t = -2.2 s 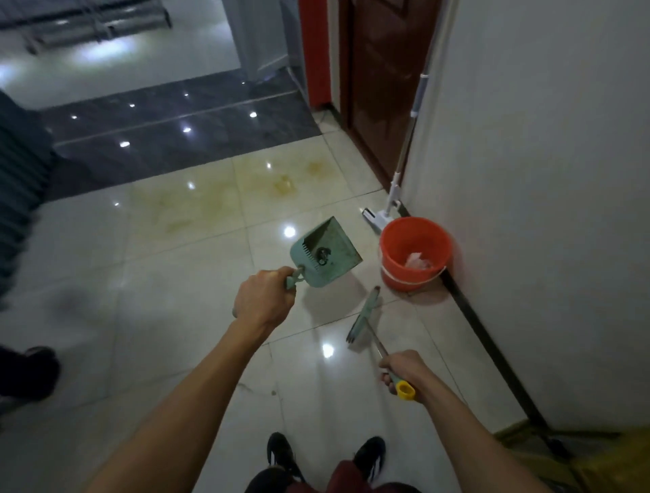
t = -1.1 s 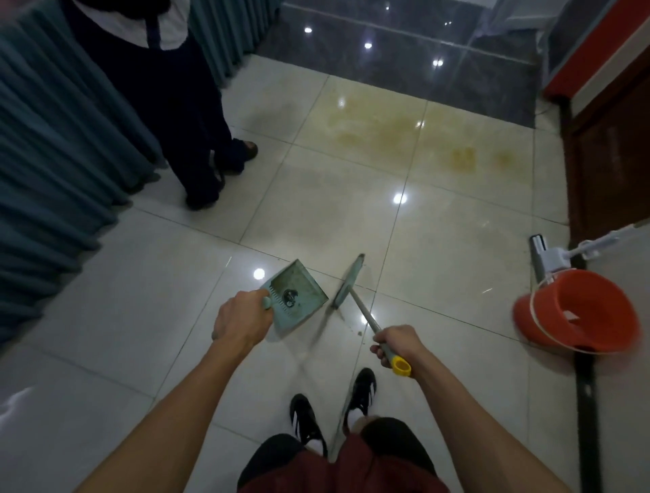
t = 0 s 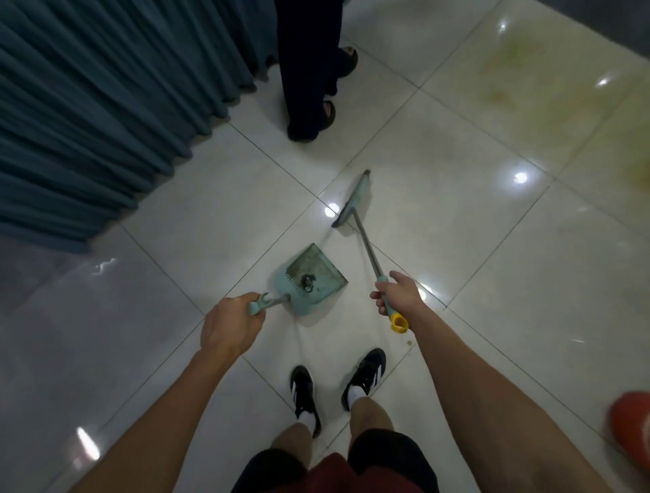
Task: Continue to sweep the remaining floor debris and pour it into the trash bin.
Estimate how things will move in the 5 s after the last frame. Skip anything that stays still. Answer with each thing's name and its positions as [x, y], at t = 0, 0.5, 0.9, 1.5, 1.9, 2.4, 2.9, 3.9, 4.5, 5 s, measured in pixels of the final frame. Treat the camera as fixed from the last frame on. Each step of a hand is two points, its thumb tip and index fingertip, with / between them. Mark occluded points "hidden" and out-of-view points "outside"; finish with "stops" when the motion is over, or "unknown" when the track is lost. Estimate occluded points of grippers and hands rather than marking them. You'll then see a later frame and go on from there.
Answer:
green long-handled dustpan: [308, 282] [298, 292] [304, 321] [327, 387] [350, 388] [353, 367] [366, 370] [381, 371] [383, 371] [375, 367]
green broom with yellow handle tip: [368, 246] [383, 316] [381, 377] [405, 465] [423, 461] [384, 455] [413, 458] [408, 442] [397, 437] [385, 439]
left hand: [262, 304]/[261, 310] [258, 293]/[261, 295] [266, 317]/[270, 313] [300, 360]/[292, 366] [315, 361]/[304, 366] [331, 342]/[329, 342] [352, 342]/[353, 342] [362, 334]/[359, 337] [371, 347]/[369, 351] [357, 348]/[360, 347]
right hand: [380, 287]/[394, 274] [382, 381]/[383, 380] [369, 449]/[368, 448] outside outside outside/[336, 491] outside/[357, 488] outside outside/[369, 488] outside

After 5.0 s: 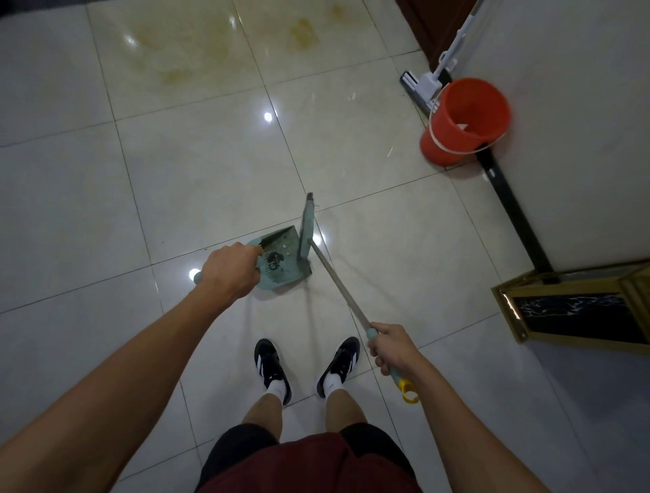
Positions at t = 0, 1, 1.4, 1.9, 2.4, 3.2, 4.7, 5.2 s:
green long-handled dustpan: [277, 260] [238, 271] [210, 289] [202, 298] [173, 326] [150, 331] [240, 286] [391, 195]
green broom with yellow handle tip: [340, 287] [313, 286] [316, 289] [262, 310] [273, 285] [223, 314] [326, 259] [471, 247]
left hand: [253, 265]/[257, 264] [211, 272]/[214, 266] [173, 292]/[176, 289] [182, 291]/[179, 288] [127, 327]/[127, 321] [109, 334]/[107, 335] [199, 284]/[194, 286] [355, 176]/[351, 179]
right hand: [380, 348]/[371, 324] [351, 351]/[343, 328] [341, 350]/[340, 337] [313, 363]/[304, 342] [316, 345]/[313, 326] [274, 345]/[273, 328] [353, 311]/[351, 310] [477, 288]/[475, 289]

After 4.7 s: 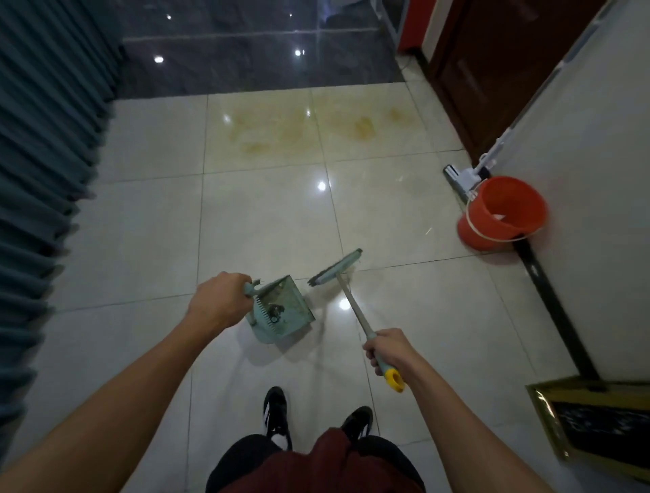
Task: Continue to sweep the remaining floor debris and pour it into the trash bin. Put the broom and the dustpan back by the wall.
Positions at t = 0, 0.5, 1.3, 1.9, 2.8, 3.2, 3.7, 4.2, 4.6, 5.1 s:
green long-handled dustpan: [278, 309] [414, 256] [567, 125] [645, 118] [648, 131] [637, 134] [636, 138] [626, 137] [548, 122] [441, 177]
green broom with yellow handle tip: [352, 303] [486, 316] [569, 251] [599, 242] [610, 247] [608, 242] [605, 233] [593, 231] [554, 217] [484, 220]
left hand: [248, 300]/[244, 301] [386, 236]/[383, 238] [540, 109]/[536, 109] [607, 125]/[607, 127] [618, 155]/[613, 162] [618, 162]/[613, 164] [614, 168]/[612, 169] [598, 141]/[604, 144] [531, 129]/[532, 130] [427, 186]/[429, 186]
right hand: [369, 354]/[368, 353] [490, 357]/[488, 357] [569, 269]/[558, 268] [597, 255]/[588, 254] [607, 254]/[599, 255] [606, 249]/[595, 251] [602, 247]/[591, 248] [591, 249]/[586, 252] [553, 241]/[550, 242] [492, 250]/[488, 252]

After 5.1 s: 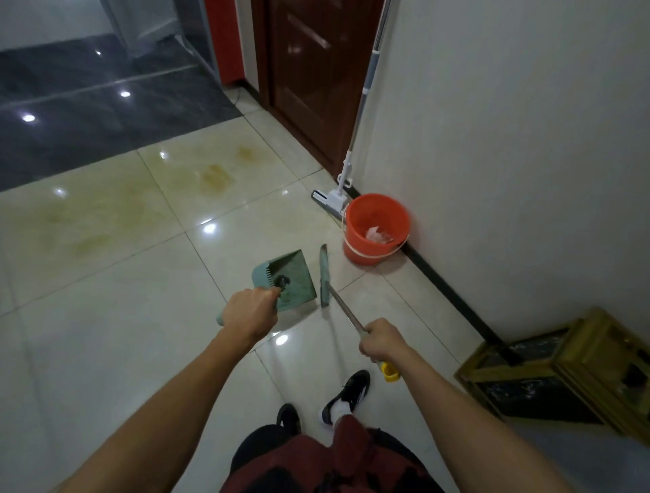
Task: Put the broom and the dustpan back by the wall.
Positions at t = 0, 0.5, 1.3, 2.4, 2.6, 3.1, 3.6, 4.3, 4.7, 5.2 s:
green long-handled dustpan: [283, 284] [298, 322] [297, 322] [296, 321] [296, 318] [308, 322] [364, 333] [414, 305] [423, 296] [423, 291]
green broom with yellow handle tip: [346, 310] [335, 331] [333, 361] [327, 361] [320, 367] [317, 333] [393, 305] [459, 248] [475, 232] [472, 235]
left hand: [271, 303]/[274, 298] [282, 359]/[287, 348] [330, 400]/[326, 361] [335, 403]/[346, 380] [329, 402]/[334, 386] [320, 352]/[332, 336] [395, 296]/[401, 294] [465, 236]/[465, 236] [476, 219]/[479, 219] [480, 222]/[480, 220]
right hand: [364, 348]/[363, 342] [351, 364]/[351, 365] [353, 408]/[353, 404] [386, 387]/[388, 382] [383, 381]/[383, 379] [373, 358]/[372, 348] [446, 309]/[445, 306] [499, 265]/[495, 265] [496, 244]/[498, 246] [494, 247]/[497, 249]

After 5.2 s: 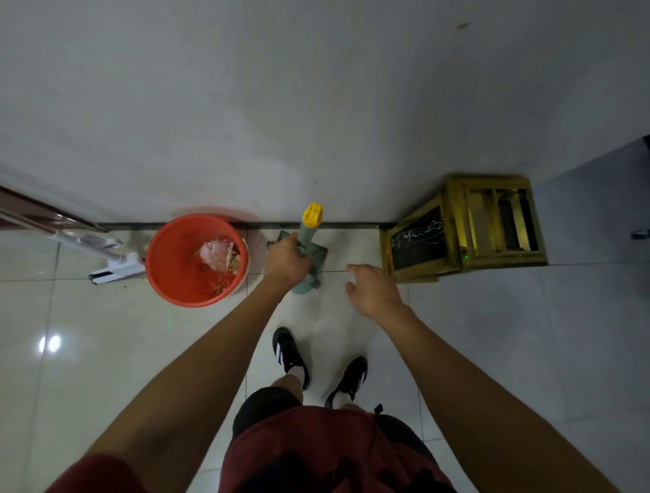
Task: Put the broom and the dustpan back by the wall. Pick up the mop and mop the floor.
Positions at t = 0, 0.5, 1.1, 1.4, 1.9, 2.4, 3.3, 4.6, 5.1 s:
green long-handled dustpan: [308, 264] [319, 307] [291, 270] stops
green broom with yellow handle tip: [307, 239] [297, 256] [188, 331] stops
white sponge mop with steel pole: [66, 239] [66, 239] [66, 239] [66, 239] [66, 239] [66, 239] outside [98, 397] [130, 466]
left hand: [306, 254]/[302, 244] [297, 294]/[290, 271] [208, 441]/[197, 418] [91, 491]/[84, 469] outside outside outside outside [47, 488]/[55, 484]
right hand: [348, 281]/[349, 264] [356, 307]/[352, 297] [278, 405]/[266, 380] [190, 420]/[180, 395] [63, 400]/[75, 381] outside outside outside outside

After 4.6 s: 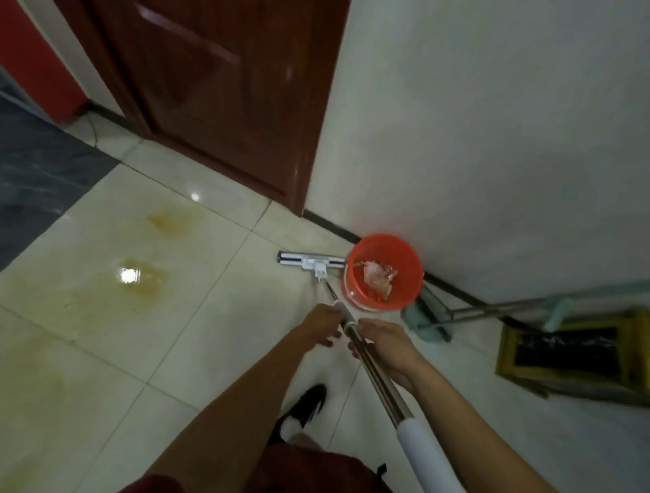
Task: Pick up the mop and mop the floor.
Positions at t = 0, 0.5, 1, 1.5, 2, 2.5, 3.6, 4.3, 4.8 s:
white sponge mop with steel pole: [352, 332] [327, 402] [329, 399] [279, 392] [176, 417] [86, 475] outside outside outside
left hand: [342, 316]/[347, 319] [328, 376]/[325, 377] [341, 387]/[336, 393] [281, 393]/[277, 404] [134, 430]/[140, 434] outside outside outside outside
right hand: [358, 331]/[353, 332] [317, 427]/[323, 424] [337, 450]/[346, 453] [289, 465]/[292, 461] outside outside outside outside outside

